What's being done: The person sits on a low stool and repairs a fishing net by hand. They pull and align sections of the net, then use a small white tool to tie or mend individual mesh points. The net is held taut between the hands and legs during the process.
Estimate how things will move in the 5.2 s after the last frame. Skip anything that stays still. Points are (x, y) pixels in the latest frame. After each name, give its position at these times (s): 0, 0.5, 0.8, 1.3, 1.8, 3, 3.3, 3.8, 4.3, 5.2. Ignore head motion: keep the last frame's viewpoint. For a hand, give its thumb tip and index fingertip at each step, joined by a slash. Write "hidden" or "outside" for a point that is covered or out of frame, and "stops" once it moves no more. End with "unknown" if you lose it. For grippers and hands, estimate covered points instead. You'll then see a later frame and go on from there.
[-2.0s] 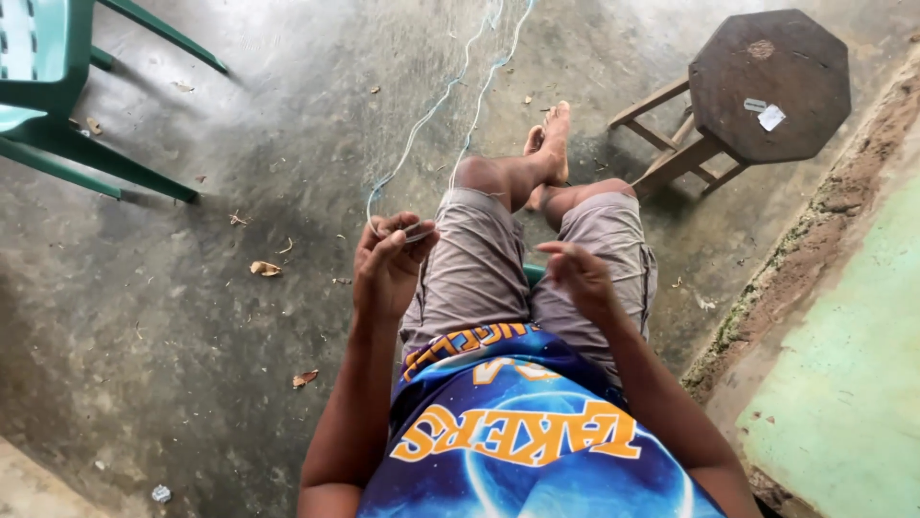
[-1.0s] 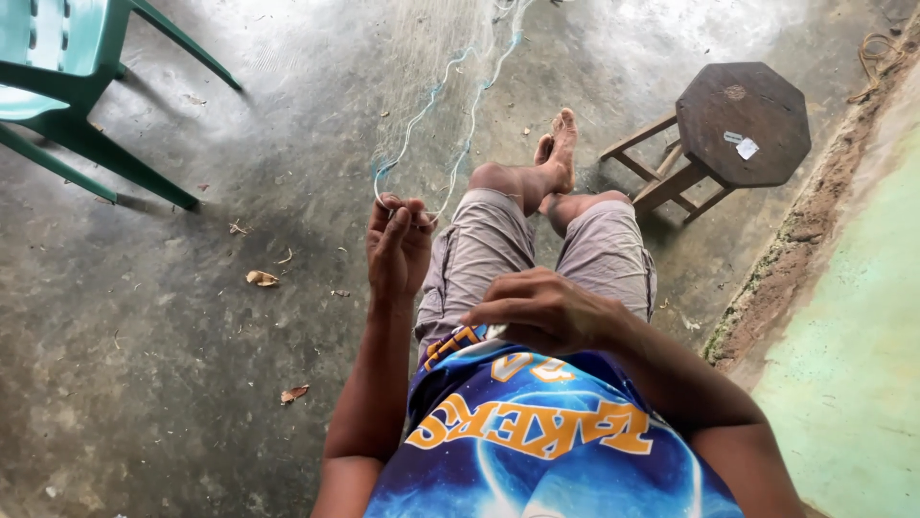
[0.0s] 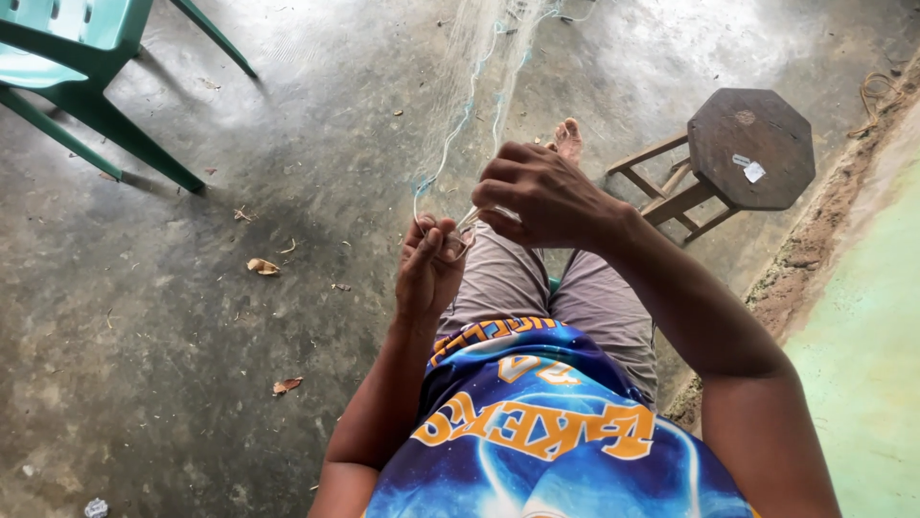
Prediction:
fishing net with white cord: (477, 115) (482, 112) (482, 116) (477, 117) (484, 118) (492, 127) (489, 130) (464, 128) (467, 141) (472, 141)
white netting needle: (482, 213) (491, 212) (497, 215) (477, 217) (485, 212) (500, 288) (527, 330) (548, 312) (596, 243) (595, 211)
left hand: (432, 235)/(427, 226) (436, 236)/(431, 228) (433, 235)/(427, 226) (440, 238)/(432, 228) (447, 234)/(433, 230) (458, 231)/(452, 229) (450, 227)/(446, 225) (444, 221)/(428, 227) (445, 242)/(418, 234) (446, 243)/(420, 235)
right hand: (477, 217)/(485, 211) (474, 222)/(484, 215) (492, 229)/(500, 211) (480, 225)/(485, 209) (476, 228)/(482, 217) (504, 313)/(494, 307) (510, 333)/(499, 320) (553, 318)/(539, 308) (622, 229)/(600, 225) (619, 196)/(597, 187)

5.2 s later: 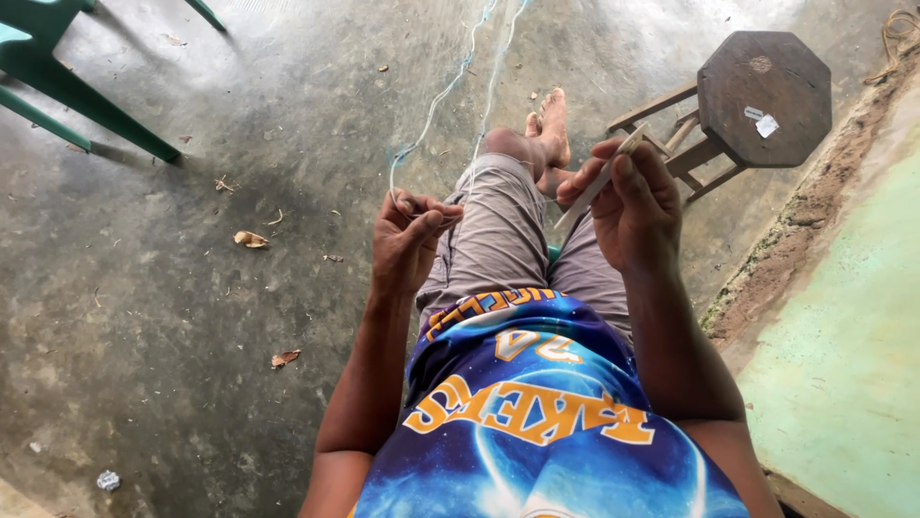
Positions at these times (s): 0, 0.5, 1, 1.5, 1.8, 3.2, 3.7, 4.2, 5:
fishing net with white cord: (461, 101) (446, 97) (449, 100) (468, 108) (468, 109) (497, 99) (505, 101) stops
white netting needle: (599, 178) (576, 187) (552, 173) (515, 211) (515, 212) (504, 249) (527, 286) (512, 302) (491, 291)
left hand: (437, 216)/(409, 208) (434, 210)/(397, 212) (422, 220)/(394, 211) (446, 229)/(422, 222) (446, 225)/(422, 217) (484, 228)/(460, 216) (491, 223)/(465, 210) stops
right hand: (626, 162)/(602, 152) (590, 169)/(558, 157) (551, 178)/(531, 173) (521, 215)/(507, 204) (523, 226)/(523, 201) (490, 280)/(486, 282) (543, 264)/(523, 256) (508, 304)/(497, 291) (495, 296)/(483, 290)

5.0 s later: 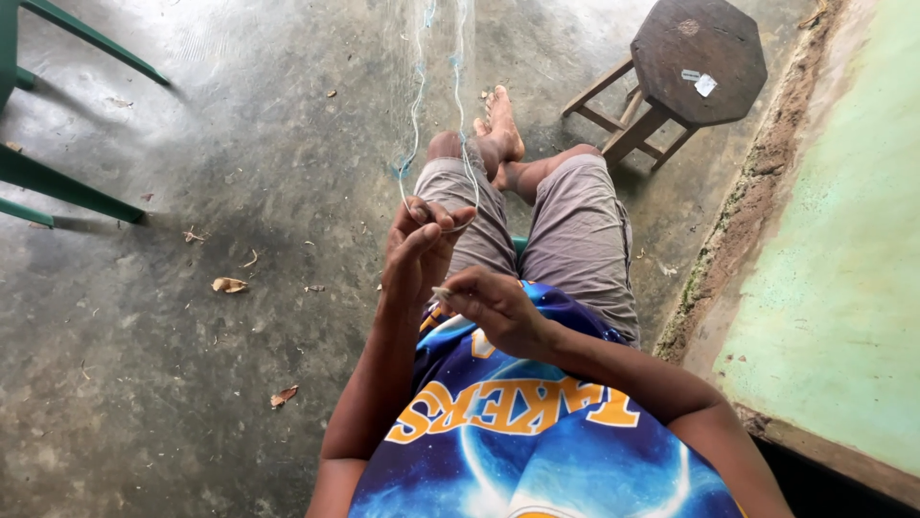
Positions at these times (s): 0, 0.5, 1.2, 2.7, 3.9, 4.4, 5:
fishing net with white cord: (437, 109) (439, 110) (446, 108) (458, 102) (447, 114) (444, 114) (437, 115)
white netting needle: (447, 295) (484, 234) (475, 224) (515, 229) (582, 227) (586, 257) (601, 218)
left hand: (435, 226)/(417, 216) (448, 226)/(418, 216) (462, 226)/(428, 216) (483, 233)/(451, 225) (462, 236)/(427, 221) (448, 231)/(420, 218) (436, 236)/(406, 222)
right hand: (452, 299)/(440, 296) (493, 243)/(487, 235) (481, 230)/(484, 227) (482, 222)/(483, 216) (613, 207)/(599, 202) (615, 237)/(602, 230) (636, 176)/(622, 175)

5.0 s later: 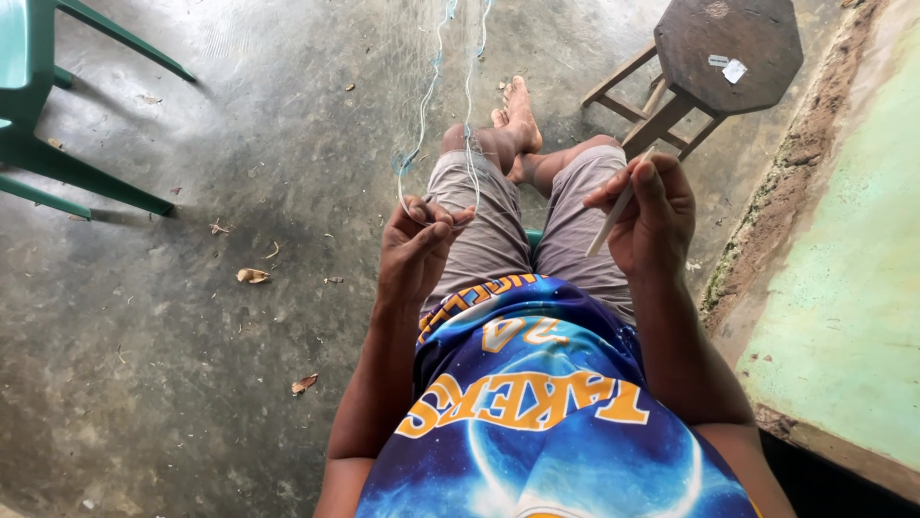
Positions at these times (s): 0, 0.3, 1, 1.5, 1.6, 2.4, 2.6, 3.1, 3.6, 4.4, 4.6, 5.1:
fishing net with white cord: (447, 107) (447, 108) (440, 105) (442, 107) (439, 106) (388, 95) (394, 102) (432, 96) (431, 104) (451, 100) (455, 101) (443, 97)
white netting needle: (615, 210) (624, 218) (623, 239) (600, 255) (587, 260) (555, 270) (507, 272) (286, 318) (459, 219) (473, 214) stops
left hand: (446, 229)/(416, 215) (447, 231)/(419, 223) (447, 226)/(416, 220) (433, 226)/(417, 220) (426, 223)/(413, 218) (401, 229)/(366, 230) (421, 240)/(388, 234) (412, 229)/(402, 216) (422, 221)/(421, 221) (434, 218)/(435, 215) stops
right hand: (652, 167)/(638, 166) (654, 175)/(643, 173) (655, 203)/(643, 200) (629, 216)/(617, 213) (611, 225)/(599, 221) (542, 284)/(543, 267) (493, 288)/(494, 271) (312, 308)/(297, 316) (474, 219)/(477, 222) (477, 216)/(477, 211) (476, 214)/(477, 207) (471, 212)/(470, 204)

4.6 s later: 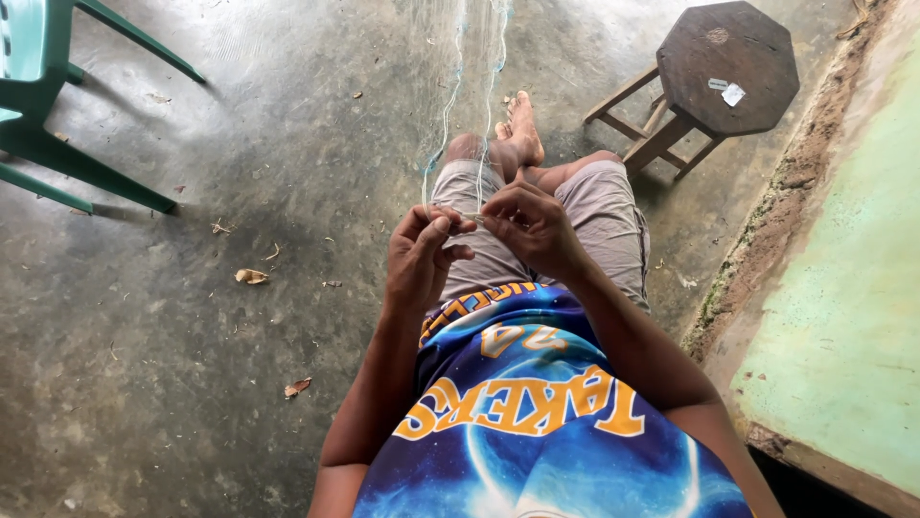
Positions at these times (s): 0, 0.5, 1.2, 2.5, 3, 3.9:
white netting needle: (482, 219) (476, 218) (467, 211) (520, 230) (493, 213) (486, 221)
right hand: (482, 219)/(483, 212) (478, 217)/(477, 210) (472, 210)/(474, 207) (505, 239)/(490, 229) (494, 222)/(492, 204) (479, 224)/(476, 214)

